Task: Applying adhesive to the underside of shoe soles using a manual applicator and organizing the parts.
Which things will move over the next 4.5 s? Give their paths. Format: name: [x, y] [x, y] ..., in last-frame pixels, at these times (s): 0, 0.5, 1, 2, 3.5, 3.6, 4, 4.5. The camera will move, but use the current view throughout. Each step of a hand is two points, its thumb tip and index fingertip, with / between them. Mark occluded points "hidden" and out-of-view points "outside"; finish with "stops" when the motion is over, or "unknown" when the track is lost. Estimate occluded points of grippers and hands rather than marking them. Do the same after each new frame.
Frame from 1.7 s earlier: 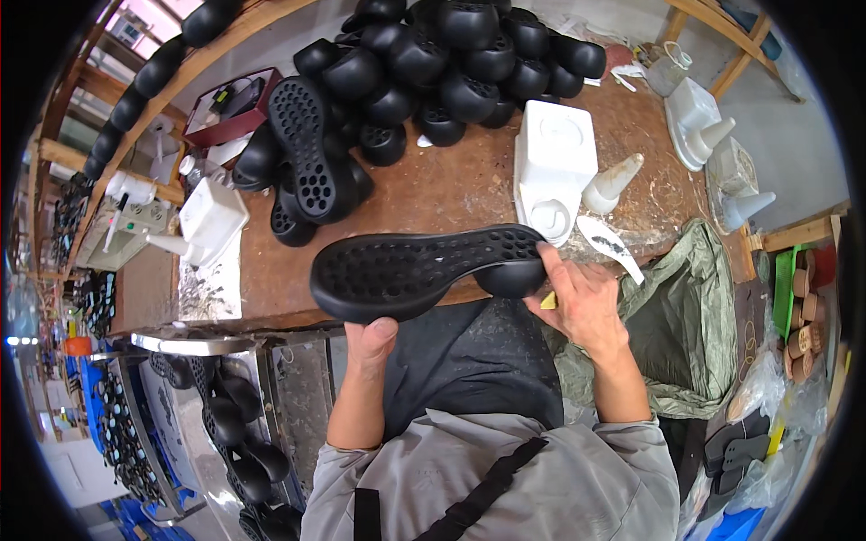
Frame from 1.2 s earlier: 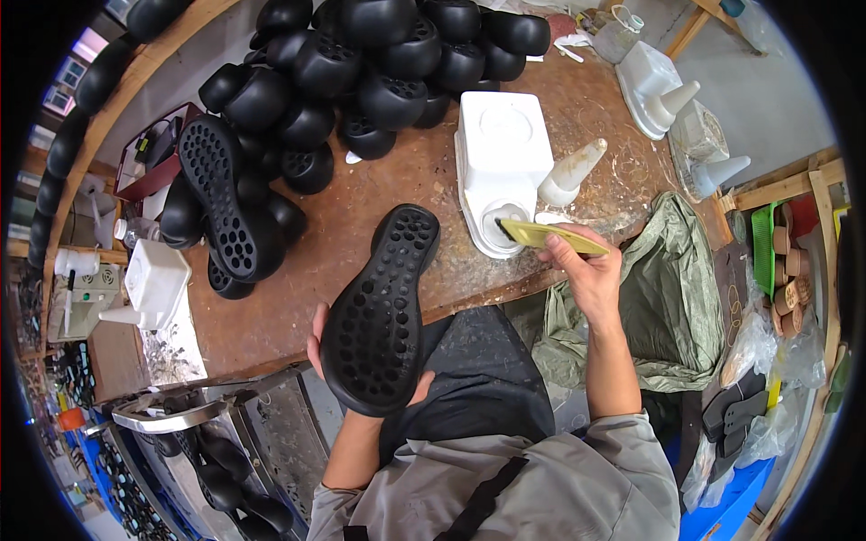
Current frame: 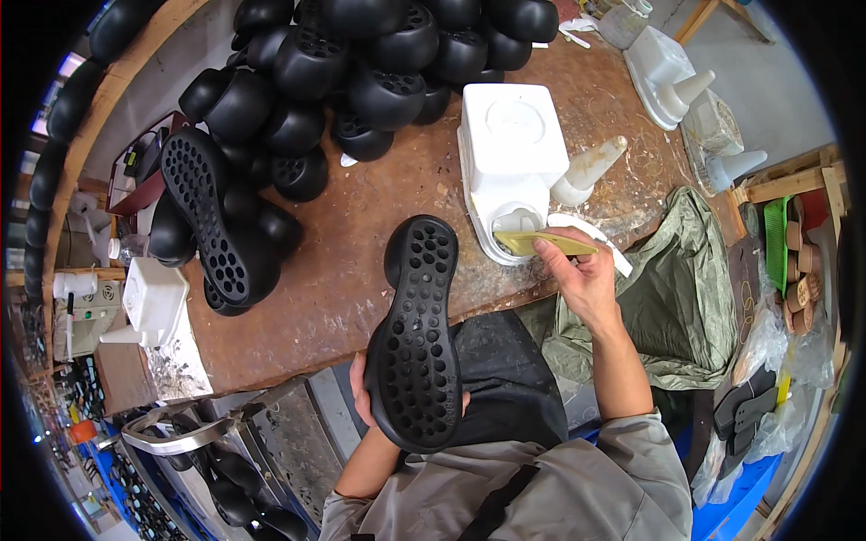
black shoe sole: hidden hidden hidden [429, 429] [415, 387] [408, 355] [388, 312] [396, 311]
yellow glue brush: [544, 243] [601, 310] [566, 361] [516, 469] [482, 496] [555, 392] [552, 245] [561, 236]
right hand: [541, 244]/[540, 239] [607, 299]/[598, 288] [583, 358]/[570, 332] [525, 476]/[523, 451] [497, 494]/[498, 476] [570, 396]/[564, 379] [550, 246]/[551, 234] [560, 229]/[557, 231]

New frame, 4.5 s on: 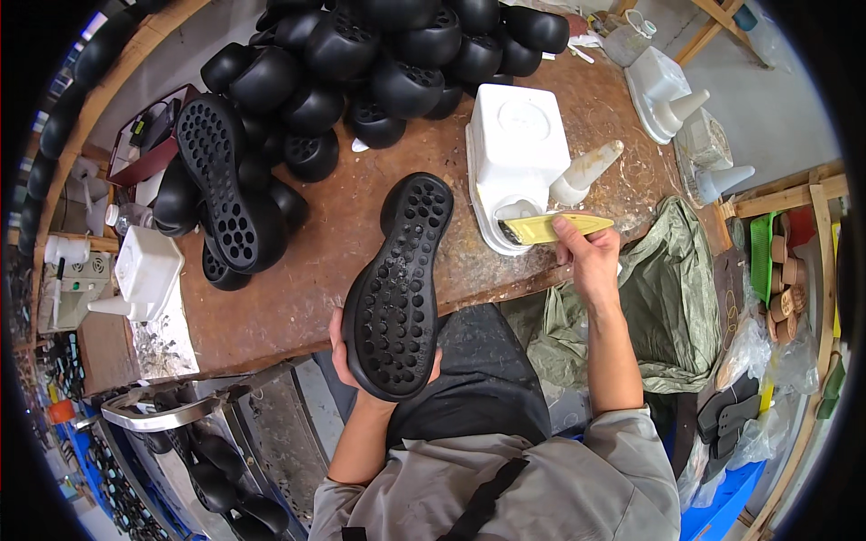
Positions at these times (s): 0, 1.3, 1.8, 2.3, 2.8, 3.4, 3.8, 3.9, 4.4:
black shoe sole: [399, 287] [412, 390] [417, 473] [453, 471] [468, 461] [384, 396] [402, 428] [402, 427] [397, 432]
yellow glue brush: [555, 229] [436, 508] [450, 539] [470, 538] [491, 529] [475, 385] [422, 409] [421, 425] [451, 463]
left hand: [441, 349]/[347, 343] [308, 444]/[332, 386] [361, 500]/[325, 436] [464, 503]/[371, 463] [468, 500]/[397, 443] [295, 398]/[348, 318] [293, 410]/[372, 344] [291, 406]/[384, 334] [290, 414]/[397, 326]
right hand: [555, 222]/[551, 224] [434, 509]/[435, 498] [450, 536]/[448, 532] [478, 535]/[461, 536] [511, 533]/[488, 523] [482, 393]/[476, 369] [421, 412]/[415, 396] [421, 424]/[415, 410] [449, 463]/[446, 452]

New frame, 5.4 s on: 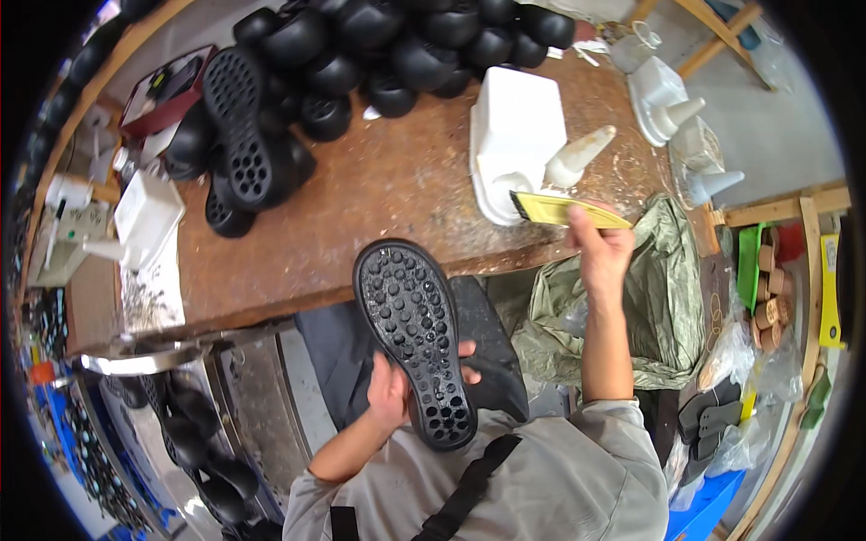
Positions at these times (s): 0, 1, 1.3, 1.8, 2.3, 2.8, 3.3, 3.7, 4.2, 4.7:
black shoe sole: [419, 338] [443, 275] [457, 286] [443, 285] [440, 301] [396, 305] [372, 319] [404, 337] [429, 346] [433, 389]
yellow glue brush: [568, 212] [549, 253] [516, 228] [530, 329] [524, 318] [508, 405] [478, 450] [466, 478] [469, 474] [459, 462]
left hand: [365, 350]/[444, 322] [400, 279]/[464, 278] [405, 296]/[480, 293] [400, 314]/[457, 281] [386, 341]/[463, 309] [338, 319]/[429, 291] [317, 315]/[397, 283] [350, 307]/[431, 297] [383, 307]/[453, 305] [424, 337]/[474, 339]
right hand: [570, 215]/[568, 210] [554, 250]/[550, 239] [513, 238]/[516, 217] [523, 334]/[532, 312] [529, 333]/[528, 302] [499, 409]/[505, 389] [474, 454]/[483, 437] [469, 476]/[464, 463] [467, 473]/[453, 462] [454, 474]/[441, 468]

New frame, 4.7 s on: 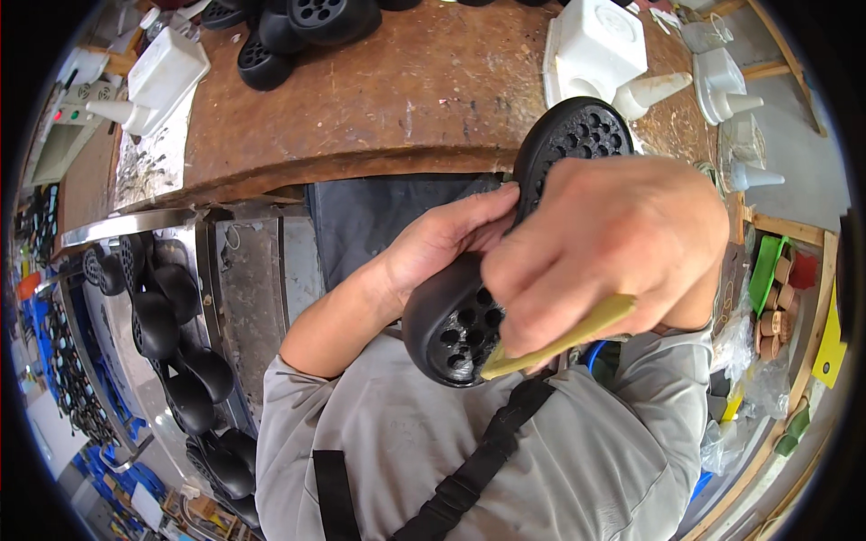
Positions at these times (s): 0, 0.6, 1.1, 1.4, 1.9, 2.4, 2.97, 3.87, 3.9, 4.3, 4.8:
black shoe sole: [503, 257] [501, 239] [495, 187] [451, 158] [384, 148] [385, 160] [111, 274] [114, 297] [104, 336] [114, 322] [114, 322]
yellow glue brush: [558, 339] [614, 214] [621, 105] [608, 132] [629, 116] [635, 123] [662, 104] [639, 100] [619, 87] [628, 115] [578, 139]
black shoe sole: [325, 16] [325, 16] [325, 16] [325, 16] [325, 16] [325, 16] [325, 16] [325, 16] [325, 16] [325, 16] outside
left hand: [510, 186]/[562, 206] [502, 181]/[547, 212] [452, 157]/[520, 172] [409, 119]/[480, 139] [354, 237]/[326, 148] [365, 249]/[330, 157] [123, 428]/[91, 356] [131, 300]/[119, 331] [115, 319]/[107, 345] [242, 38]/[238, 39] outside
right hand: [547, 357]/[530, 347] [619, 242]/[594, 221] [622, 134]/[624, 109] [613, 138]/[603, 128] [647, 119]/[634, 111] [654, 129]/[640, 123] [676, 116]/[660, 107] [650, 105]/[635, 101] [644, 103]/[632, 102] [649, 116]/[637, 101] [571, 112]/[559, 101]

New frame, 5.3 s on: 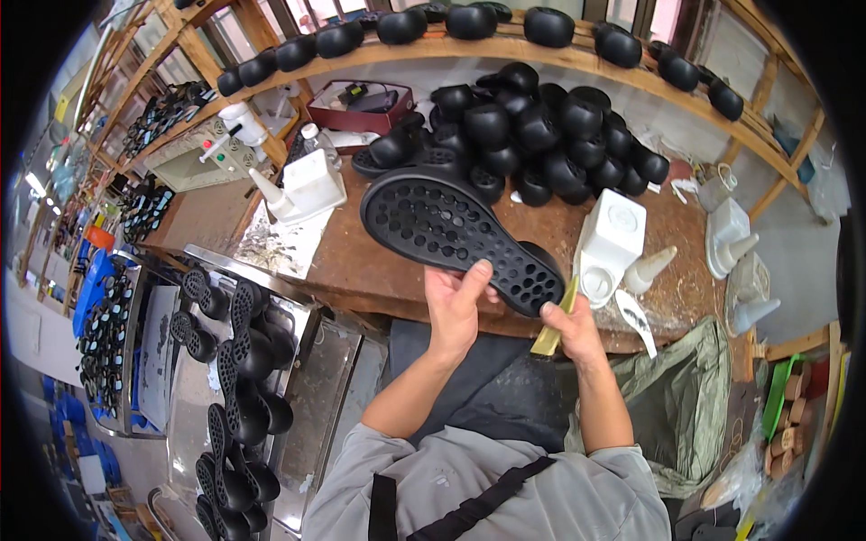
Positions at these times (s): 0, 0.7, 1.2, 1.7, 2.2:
yellow glue brush: [556, 321] [602, 339] [644, 297] [614, 299] [609, 300]
black shoe sole: [460, 239] [536, 321] [530, 285] [525, 299] [522, 315]
left hand: [490, 266]/[479, 245] [506, 379]/[456, 264] [519, 351]/[459, 277] [531, 373]/[490, 297] [525, 384]/[512, 321]
right hand: [543, 306]/[537, 289] [594, 315]/[577, 322] [648, 276]/[635, 275] [614, 298]/[615, 295] [607, 301]/[608, 297]

